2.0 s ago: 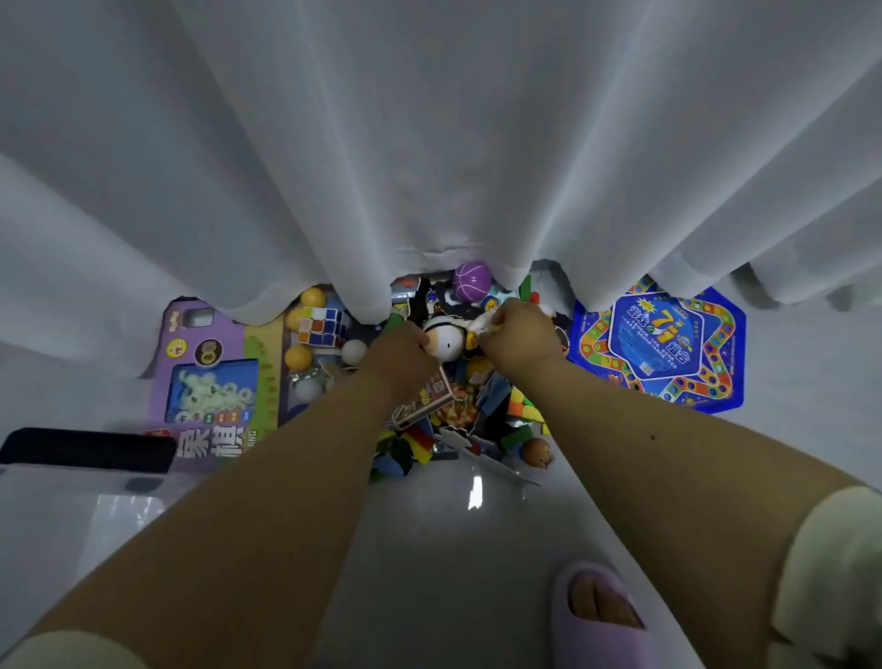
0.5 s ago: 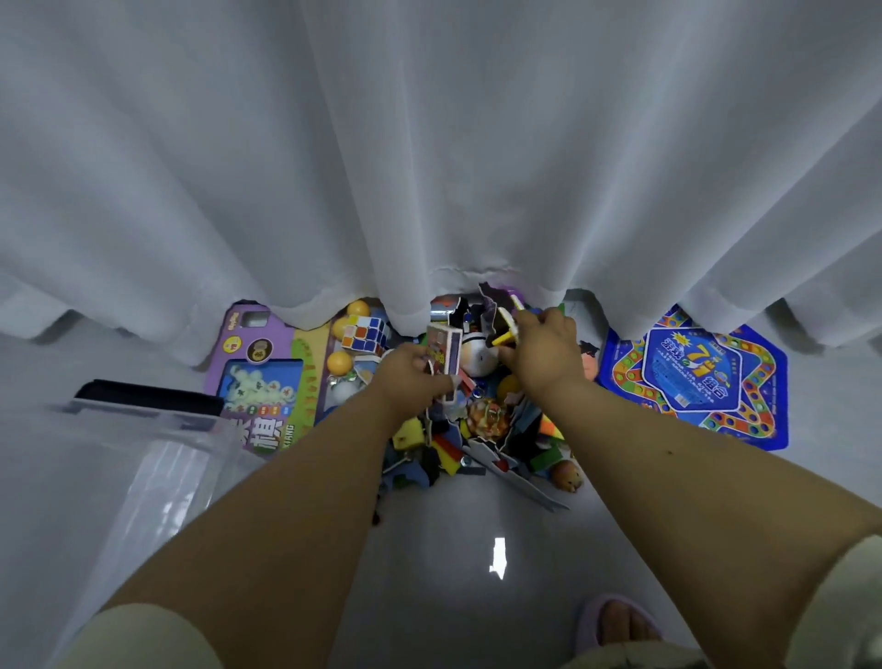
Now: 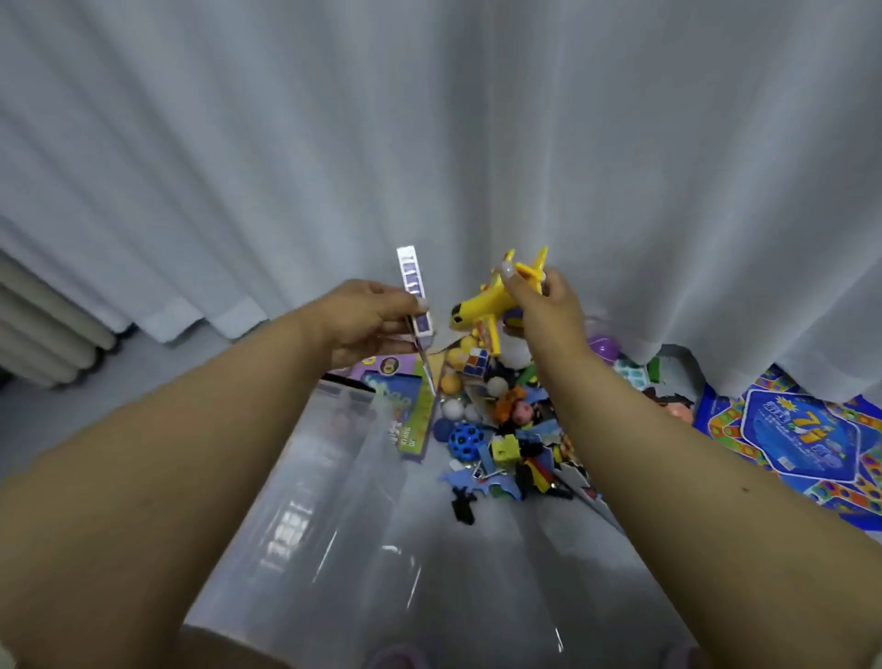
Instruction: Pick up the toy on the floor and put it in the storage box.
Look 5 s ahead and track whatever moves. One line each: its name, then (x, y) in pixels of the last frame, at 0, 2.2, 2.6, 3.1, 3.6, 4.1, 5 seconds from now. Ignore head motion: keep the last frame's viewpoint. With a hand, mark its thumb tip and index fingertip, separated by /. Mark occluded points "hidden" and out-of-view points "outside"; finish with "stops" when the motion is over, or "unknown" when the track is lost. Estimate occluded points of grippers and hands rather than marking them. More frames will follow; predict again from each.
small white card box: (415, 294) (291, 500) stops
yellow plastic toy airplane: (491, 301) (335, 507) stops
orange tiger toy: (507, 406) (507, 406) (507, 406) (514, 405) (515, 402) (509, 382) (288, 375)
orange-brown patterned toy: hidden (574, 444) (521, 424) hidden hidden hidden (251, 423)
white round-headed dog doll: (577, 386) (577, 386) (577, 386) (571, 379) (571, 384) (582, 377) (346, 364)
flat light-blue puzzle piece: hidden hidden hidden (586, 361) (586, 361) (503, 361) (298, 359)
left hand: (425, 312)/(424, 311) (529, 419)/(532, 418) (532, 395)/(536, 399) (529, 411)/(500, 362) (525, 409)/(513, 388) (518, 395)/(514, 376) (289, 395)/(293, 397)
right hand: (501, 265)/(506, 278) (566, 447)/(594, 428) (526, 399)/(537, 388) (543, 426)/(559, 373) (553, 418)/(550, 384) (568, 387)/(567, 372) (327, 379)/(316, 351)

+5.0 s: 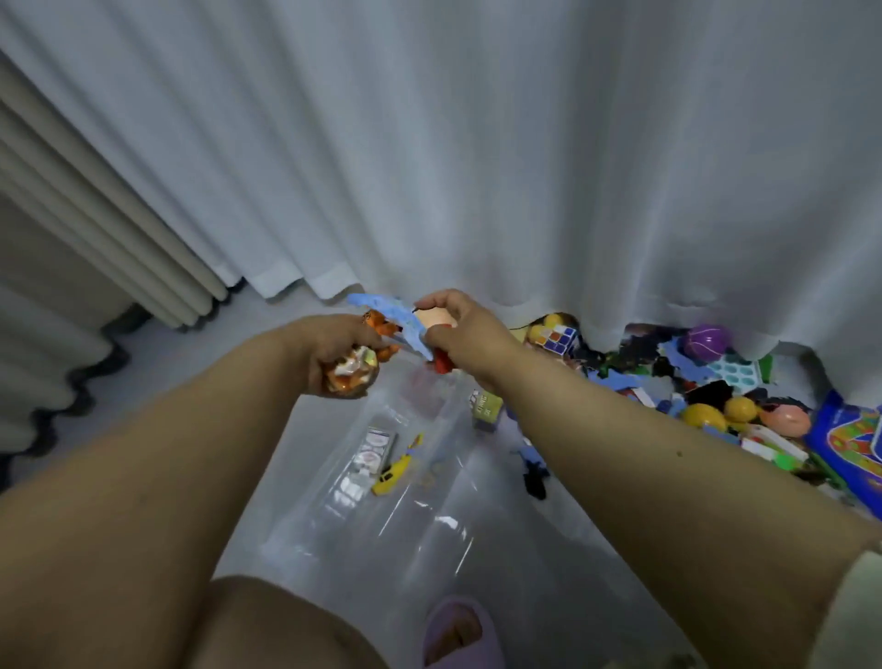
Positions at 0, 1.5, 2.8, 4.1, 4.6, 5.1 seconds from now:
orange tiger toy: (380, 332) (350, 443) stops
orange-brown patterned toy: (350, 371) (357, 517) stops
white round-headed dog doll: (436, 327) (395, 409) stops
flat light-blue puzzle piece: (393, 317) (429, 453) stops
blue holey ball with small toy pieces: hidden (537, 415) (564, 439) (571, 368) (376, 357) (353, 510)
left hand: (390, 347)/(393, 350) (588, 459)/(553, 406) (561, 433)/(565, 416) (559, 377)/(574, 347) (360, 379)/(379, 333) (473, 320)/(463, 294)
right hand: (426, 335)/(417, 308) (609, 472)/(619, 403) (617, 432)/(608, 410) (607, 359)/(616, 348) (380, 352)/(379, 329) (526, 328)/(522, 329)

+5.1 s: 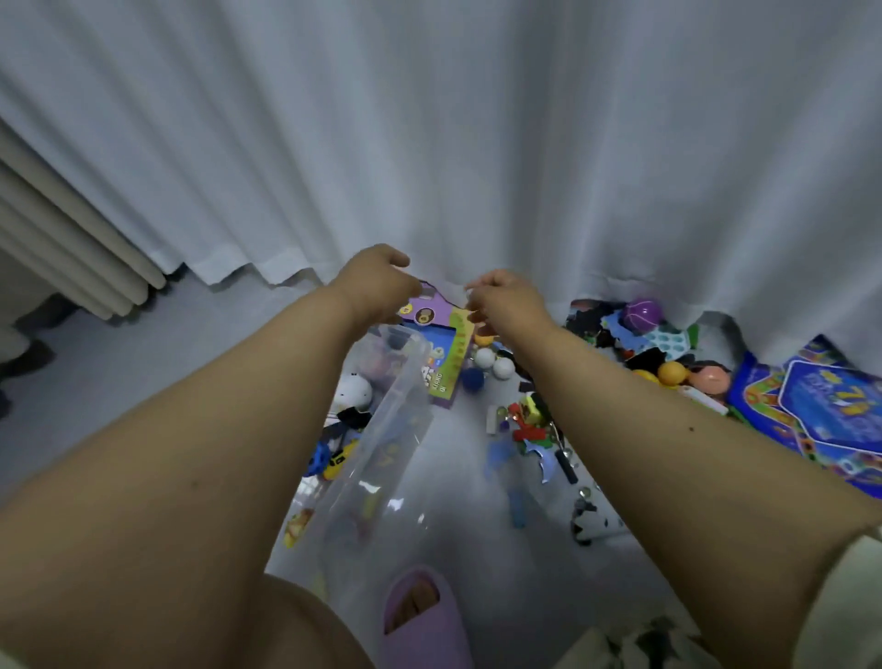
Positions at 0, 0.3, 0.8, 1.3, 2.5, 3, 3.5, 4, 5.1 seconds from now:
long blue-and-black cardboard cutout: (595, 519) (595, 519) (591, 521) (573, 513) (361, 375) (339, 394) (320, 411) stops
left hand: (420, 289)/(409, 265) (528, 363)/(521, 355) (522, 500)/(527, 469) (519, 492)/(526, 482) (336, 316)/(338, 330) (487, 308)/(475, 301) (509, 427)/(493, 387) (508, 454)/(499, 412) (494, 414)/(492, 406)
right hand: (472, 298)/(468, 298) (587, 398)/(593, 402) (595, 531)/(571, 473) (592, 499)/(569, 476) (376, 345)/(370, 335) (576, 374)/(584, 371) (536, 432)/(552, 375) (541, 434)/(529, 387) (533, 397)/(541, 369)

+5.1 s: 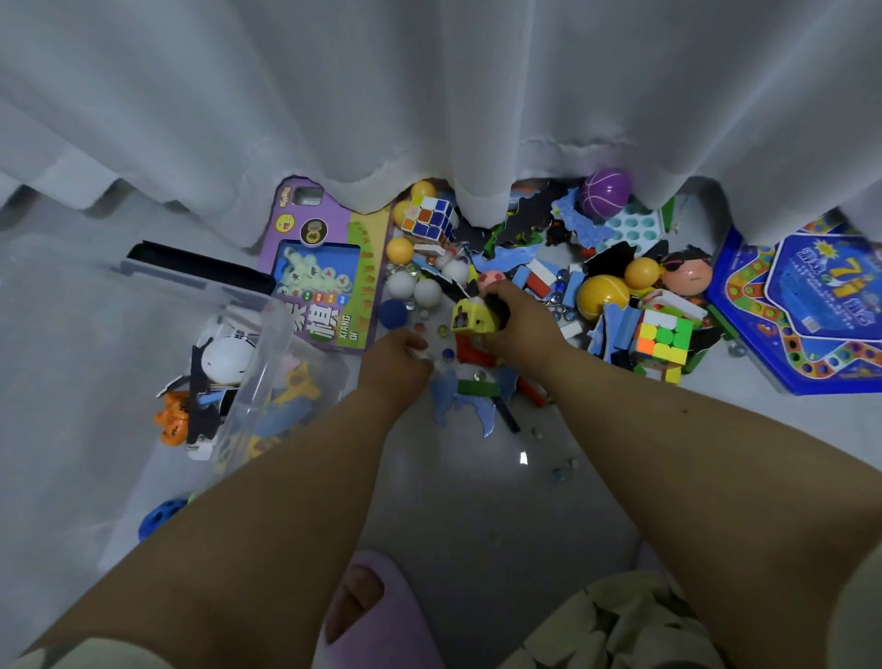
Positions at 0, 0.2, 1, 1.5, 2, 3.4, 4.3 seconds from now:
yellow-green cardboard block: (474, 317) (443, 278) (219, 413) stops
white domino block: (419, 353) (398, 310) (111, 555) stops
handful of glass marbles: hidden hidden hidden hidden hidden (521, 381) (569, 401)
left hand: (426, 363)/(424, 351) (406, 336)/(406, 318) (189, 299)/(217, 283) (457, 431)/(431, 396) (469, 414)/(439, 370) (517, 353)/(551, 360) (565, 365)/(600, 380)
right hand: (473, 336)/(481, 294) (435, 309)/(455, 269) (431, 305)/(419, 276) (530, 424)/(581, 373) (532, 425)/(542, 377) (601, 354)/(595, 346) (595, 379)/(594, 381)

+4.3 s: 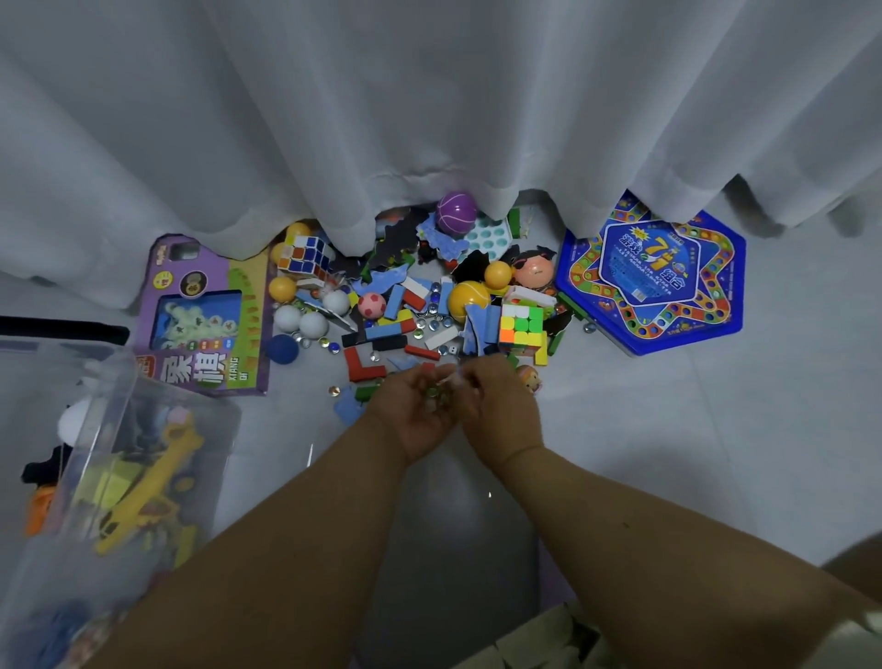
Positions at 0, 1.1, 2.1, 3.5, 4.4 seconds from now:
handful of glass marbles: (440, 395) (447, 388) (362, 382) (335, 375) (327, 386)
left hand: (432, 364)/(461, 370) (442, 358)/(467, 364) (349, 356)/(381, 350) (321, 354)/(342, 347) (309, 363)/(337, 359)
right hand: (455, 370)/(458, 372) (592, 336)/(593, 329) (367, 366)/(367, 356) (420, 340)/(417, 328) (422, 349)/(424, 337)

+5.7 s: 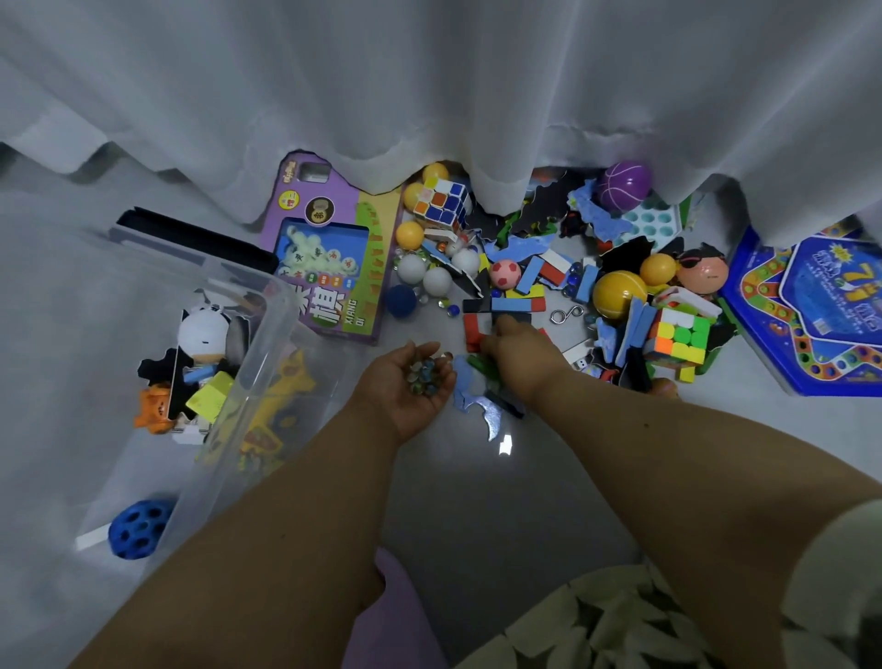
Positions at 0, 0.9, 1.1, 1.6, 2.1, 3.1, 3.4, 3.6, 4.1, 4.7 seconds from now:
handful of glass marbles: (426, 375) (419, 388) (411, 395) (404, 387) (385, 389) (393, 382) (437, 365) (460, 373) (454, 388) (445, 376)
left hand: (418, 343)/(442, 348) (411, 354)/(436, 358) (404, 361)/(429, 364) (396, 358)/(420, 359) (377, 365)/(396, 364) (388, 358)/(406, 352) (433, 329)/(449, 337) (459, 334)/(481, 345) (451, 351)/(475, 358) (436, 342)/(459, 344)
right hand: (494, 361)/(481, 342) (489, 412)/(487, 383) (478, 411)/(481, 363) (461, 367)/(458, 350) (426, 357)/(410, 342) (401, 360)/(399, 346) (491, 319)/(488, 320) (576, 380)/(580, 369) (530, 368)/(519, 342) (467, 343)/(458, 324)

